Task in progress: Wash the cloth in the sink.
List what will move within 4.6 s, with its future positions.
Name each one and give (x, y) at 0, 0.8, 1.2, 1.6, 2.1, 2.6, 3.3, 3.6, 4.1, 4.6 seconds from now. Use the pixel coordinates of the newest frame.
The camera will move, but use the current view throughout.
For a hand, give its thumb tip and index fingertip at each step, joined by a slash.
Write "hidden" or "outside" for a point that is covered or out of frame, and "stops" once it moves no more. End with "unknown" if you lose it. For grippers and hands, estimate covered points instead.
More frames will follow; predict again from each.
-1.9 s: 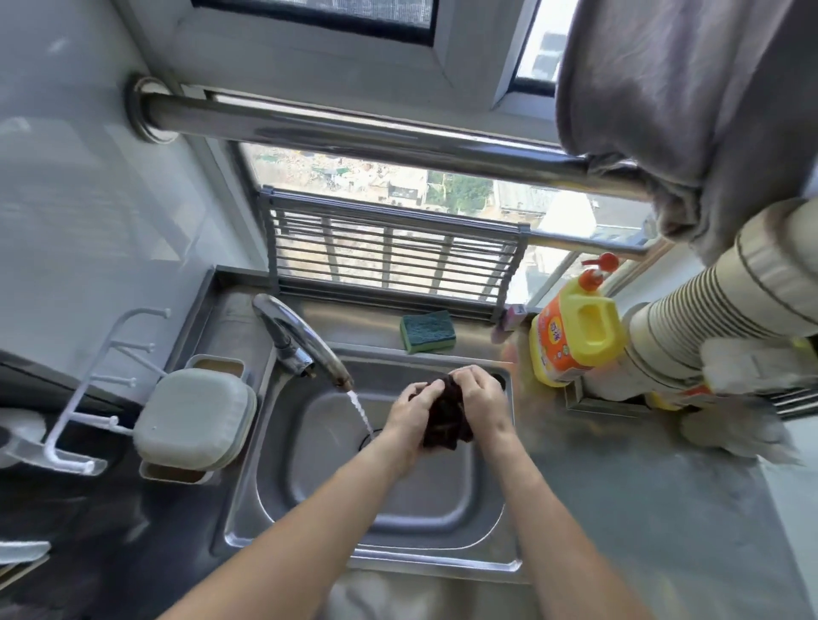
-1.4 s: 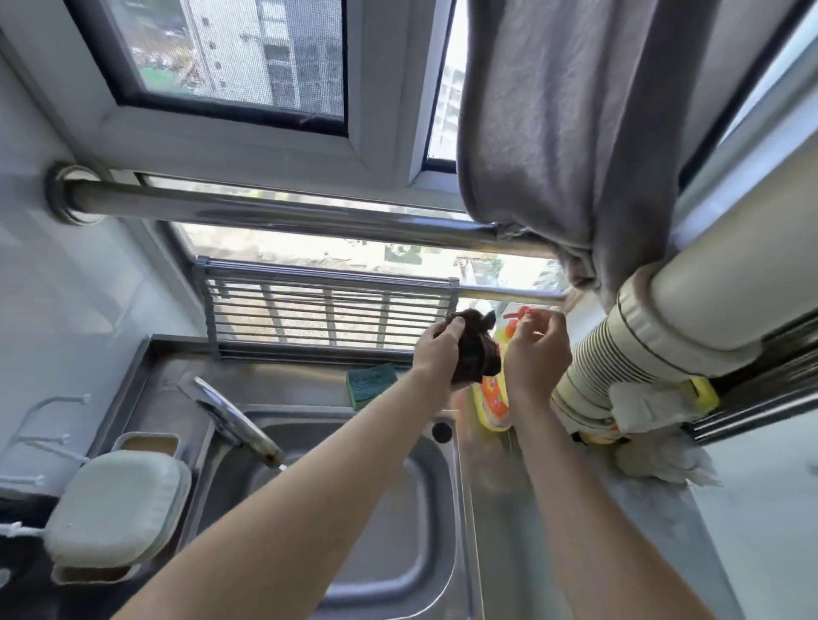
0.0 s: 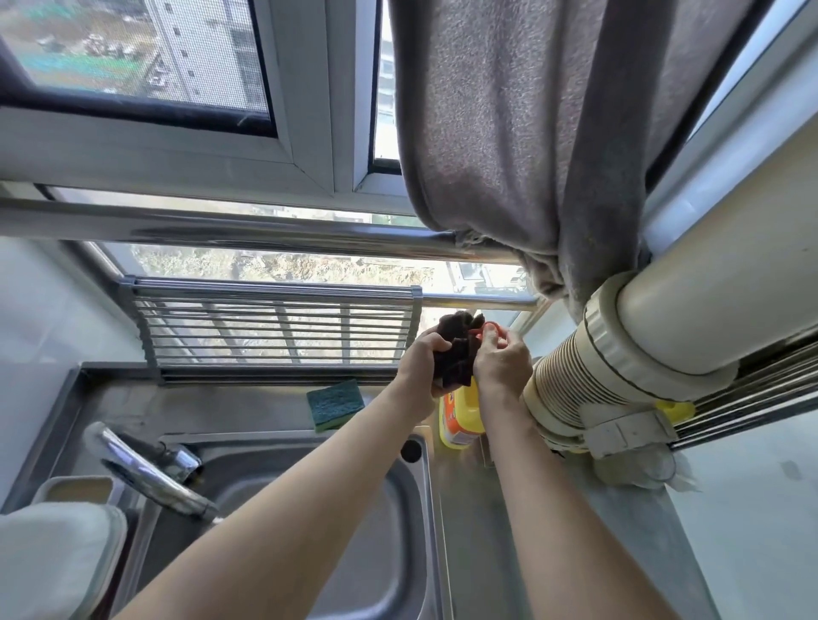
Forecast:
dark brown cloth: (456, 349) (354, 519) (297, 551) (316, 547) (341, 545) (327, 565) (331, 553) (345, 542) (332, 575) (283, 559)
left hand: (448, 351)/(455, 337) (339, 473)/(360, 490) (294, 516)/(306, 535) (300, 514)/(311, 526) (323, 533)/(324, 549) (323, 511)/(335, 522) (325, 509)/(343, 521) (319, 519)/(317, 529) (323, 505)/(344, 538) (258, 549)/(261, 533)
right hand: (493, 322)/(493, 327) (357, 442)/(341, 461) (296, 520)/(291, 537) (327, 503)/(310, 506) (369, 490)/(341, 516) (339, 490)/(331, 513) (332, 494)/(325, 515) (359, 503)/(341, 512) (334, 497)/(325, 522) (288, 510)/(284, 510)

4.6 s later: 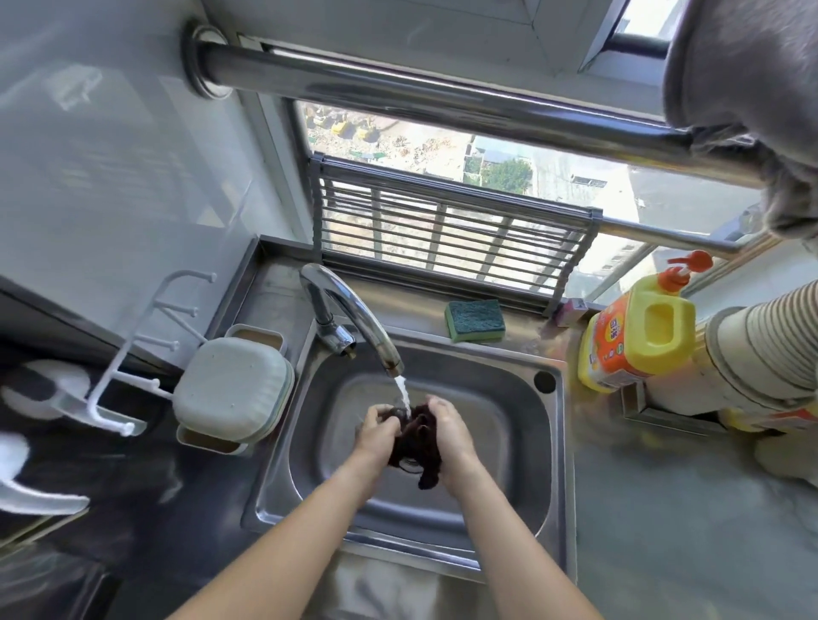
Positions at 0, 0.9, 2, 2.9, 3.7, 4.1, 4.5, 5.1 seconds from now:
dark brown cloth: (417, 442) (408, 431) (403, 464) (399, 466) (397, 420) (391, 429) (400, 416) (400, 437)
left hand: (396, 427)/(400, 415) (403, 403)/(390, 406) (403, 390)/(423, 407) (404, 392)/(421, 412) (400, 391)/(411, 394) (387, 377)/(421, 410) (407, 397)/(407, 396) (397, 392)/(408, 416)
right hand: (427, 401)/(419, 402) (432, 384)/(406, 404) (400, 390)/(403, 414) (408, 383)/(401, 410) (398, 390)/(392, 382) (395, 390)/(390, 406) (414, 389)/(408, 388) (407, 384)/(400, 410)

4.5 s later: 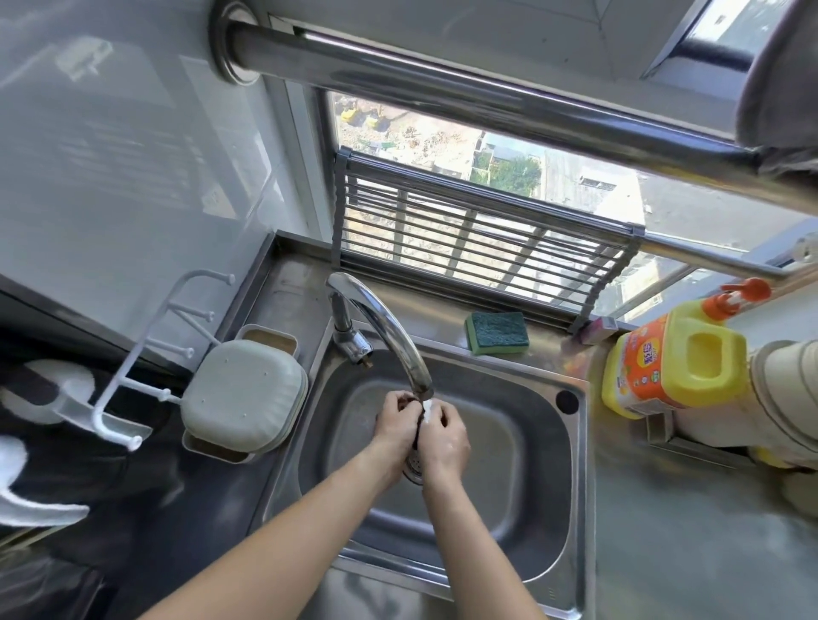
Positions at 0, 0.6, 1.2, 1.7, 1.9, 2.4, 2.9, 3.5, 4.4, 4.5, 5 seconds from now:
dark brown cloth: (417, 431) (418, 456) (411, 462) (418, 469) (423, 455) (416, 446) (427, 460) (414, 447) (417, 444) (421, 450) (418, 466)
left hand: (425, 411)/(425, 409) (417, 407)/(427, 432) (420, 405)/(437, 433) (427, 409)/(440, 430) (429, 433)/(420, 423) (428, 405)/(440, 432) (429, 421)/(435, 445) (406, 397)/(428, 427) (423, 401)/(434, 422) (421, 400)/(439, 430) (412, 413)/(423, 444)
right hand: (433, 403)/(426, 401) (428, 399)/(419, 427) (423, 409)/(417, 421) (435, 412)/(423, 427) (450, 407)/(433, 421) (418, 403)/(419, 425) (432, 416)/(421, 429) (419, 402)/(421, 439) (423, 408)/(421, 421) (427, 406)/(423, 435) (414, 413)/(421, 441)

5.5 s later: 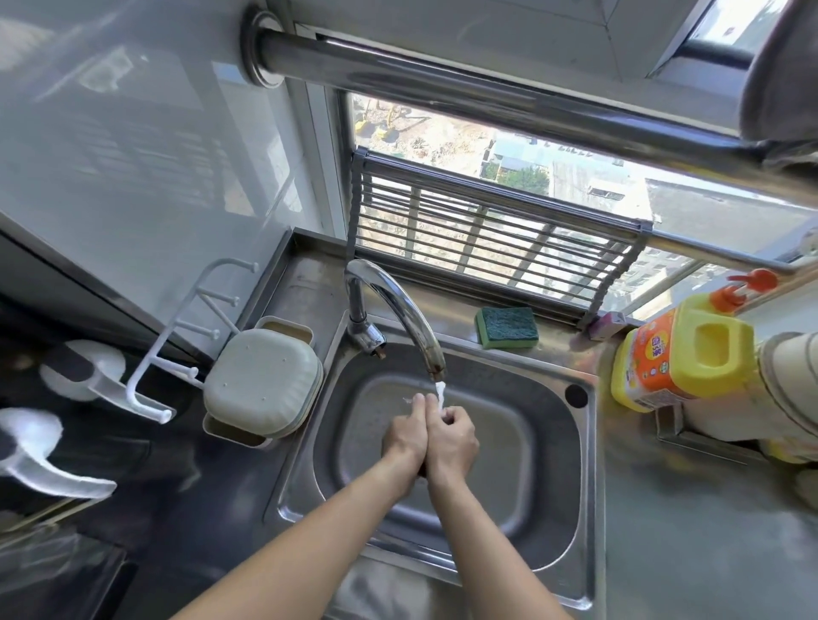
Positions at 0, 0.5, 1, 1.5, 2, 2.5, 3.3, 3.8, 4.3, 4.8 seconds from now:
dark brown cloth: (426, 450) (433, 430) (425, 450) (434, 422) (428, 450) (428, 423) (435, 431) (427, 454) (431, 436) (428, 455)
left hand: (421, 393)/(443, 426) (418, 393)/(421, 405) (418, 384)/(434, 416) (415, 391)/(414, 410) (436, 386)/(449, 418) (395, 415)/(413, 406) (429, 399)/(428, 411) (428, 389)/(449, 416) (429, 403)/(435, 417) (421, 390)/(432, 415)
right hand: (433, 397)/(432, 426) (451, 394)/(450, 401) (431, 395)/(431, 428) (460, 402)/(457, 397) (440, 392)/(438, 421) (464, 424)/(472, 406) (459, 400)/(451, 404) (434, 388)/(427, 424) (444, 406)/(447, 404) (438, 389)/(430, 414)

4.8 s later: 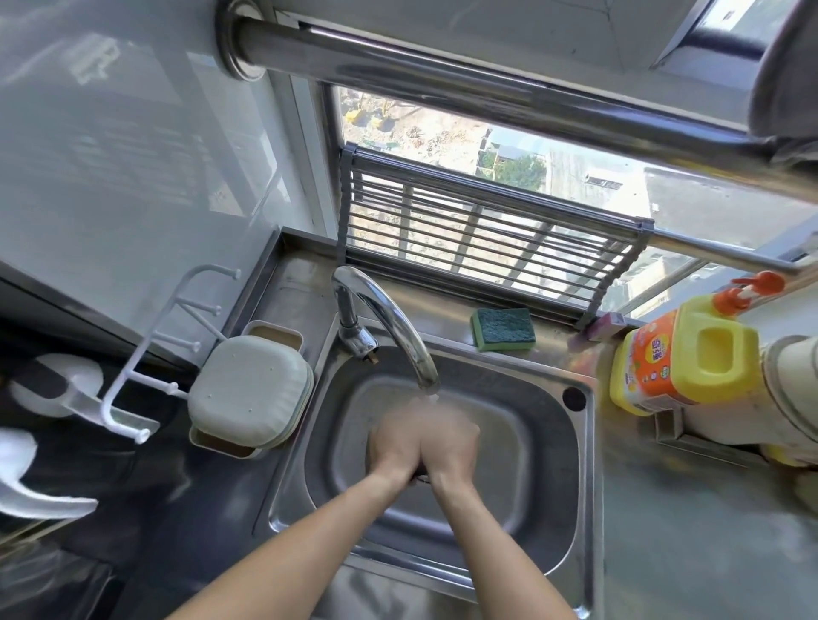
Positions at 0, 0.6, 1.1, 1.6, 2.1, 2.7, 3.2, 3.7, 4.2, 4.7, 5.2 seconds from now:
dark brown cloth: (422, 463) (423, 440) (418, 466) (423, 446) (421, 447) (429, 458) (421, 456) (417, 433) (416, 460) (428, 449) (424, 451)
left hand: (414, 397)/(426, 421) (416, 405)/(425, 417) (418, 407)/(429, 429) (404, 439)/(416, 413) (417, 421)/(428, 405) (429, 423)/(442, 440) (415, 393)/(430, 412) (408, 405)/(423, 421) (413, 399)/(429, 418) (430, 406)/(429, 425) (417, 397)/(439, 427)
right hand: (431, 395)/(423, 420) (436, 414)/(422, 418) (434, 407)/(420, 426) (437, 410)/(426, 423) (430, 409)/(427, 414) (432, 425)/(427, 434) (418, 397)/(409, 421) (438, 429)/(427, 405) (427, 399)/(416, 418) (451, 415)/(434, 420) (426, 399)/(423, 425)

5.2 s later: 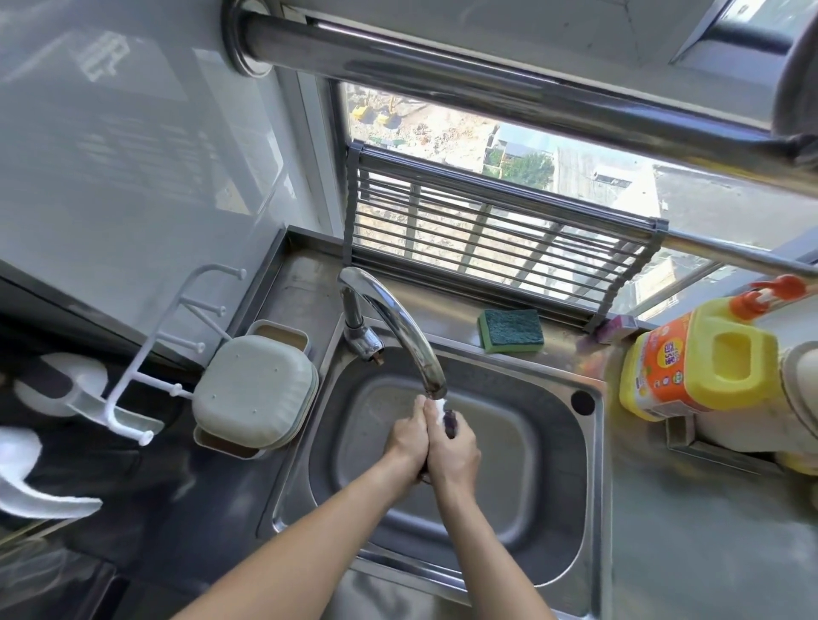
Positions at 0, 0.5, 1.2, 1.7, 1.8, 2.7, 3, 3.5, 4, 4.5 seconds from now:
dark brown cloth: (429, 454) (433, 453) (425, 443) (414, 439) (415, 437) (414, 431) (419, 440) (427, 451) (441, 455) (418, 445)
left hand: (423, 399)/(445, 430) (434, 413)/(440, 441) (377, 338)/(386, 364) (373, 335)/(385, 360) (370, 335)/(384, 361) (388, 351)/(403, 380) (422, 388)/(437, 409) (389, 396)/(379, 394) (446, 437)/(439, 425) (357, 418)/(355, 409)
right hand: (432, 401)/(430, 427) (448, 418)/(433, 436) (441, 411)/(435, 420) (434, 407)/(427, 412) (436, 405)/(428, 411) (427, 402)/(420, 408) (417, 395)/(420, 403) (466, 441)/(474, 441) (412, 491)/(431, 427) (459, 464)/(458, 443)

